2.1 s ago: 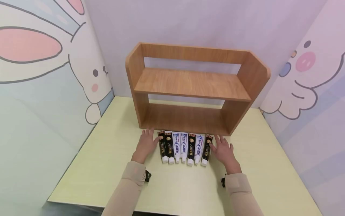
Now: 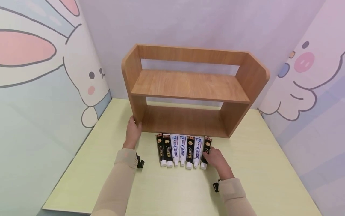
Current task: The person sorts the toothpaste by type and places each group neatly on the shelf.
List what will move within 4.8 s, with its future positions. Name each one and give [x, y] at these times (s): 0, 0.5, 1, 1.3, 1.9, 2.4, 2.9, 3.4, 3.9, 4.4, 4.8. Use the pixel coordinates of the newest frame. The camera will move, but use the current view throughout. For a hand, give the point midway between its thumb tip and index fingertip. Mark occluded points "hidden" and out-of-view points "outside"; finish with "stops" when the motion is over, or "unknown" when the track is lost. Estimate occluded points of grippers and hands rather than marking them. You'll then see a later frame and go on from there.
black toothpaste tube: [206, 152] [206, 153] [206, 152] [206, 152] [206, 152] [206, 153] [207, 153] [209, 150] [213, 143] [213, 139] [213, 134]
right hand: [209, 153] [207, 155] [207, 155] [207, 155] [207, 156] [209, 156] [210, 156] [212, 153] [214, 147] [216, 142] [216, 139]

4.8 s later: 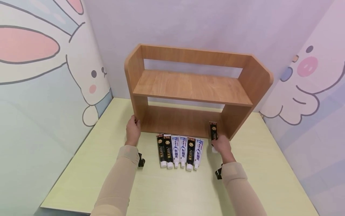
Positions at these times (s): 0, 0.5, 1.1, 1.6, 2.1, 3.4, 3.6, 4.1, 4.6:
black toothpaste tube: [214, 136] [214, 133] [213, 130] [212, 128] stops
right hand: [216, 141] [215, 138] [215, 134] [214, 131] stops

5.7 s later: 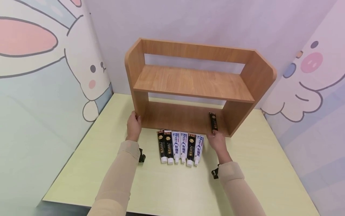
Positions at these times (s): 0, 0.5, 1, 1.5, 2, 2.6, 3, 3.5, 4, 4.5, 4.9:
right hand: [212, 133] [209, 137] [207, 141] [204, 144] [202, 148] [200, 153] stops

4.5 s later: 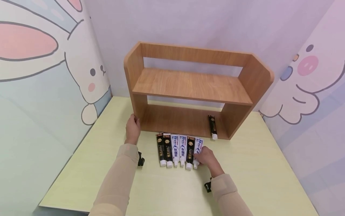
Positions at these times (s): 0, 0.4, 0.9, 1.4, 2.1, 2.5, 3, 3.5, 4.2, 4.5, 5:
white and blue toothpaste tube: [198, 152] [198, 153] [198, 153] [199, 152] [201, 150] [202, 148] [204, 145] [206, 142] [211, 138] [214, 136] [217, 130]
right hand: [199, 156] [199, 156] [200, 156] [201, 154] [203, 152] [204, 149] [205, 147] [206, 144] [212, 140] [215, 136] [219, 131]

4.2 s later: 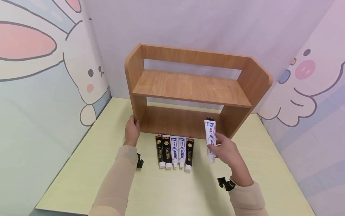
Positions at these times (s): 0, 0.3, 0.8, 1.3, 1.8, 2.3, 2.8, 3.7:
white and blue toothpaste tube: [211, 140] [213, 138] [217, 132] [221, 126] [225, 118] [226, 109] [225, 102] [222, 95]
right hand: [212, 142] [214, 138] [219, 133] [223, 127] [227, 117] [227, 108] [227, 102] [223, 95]

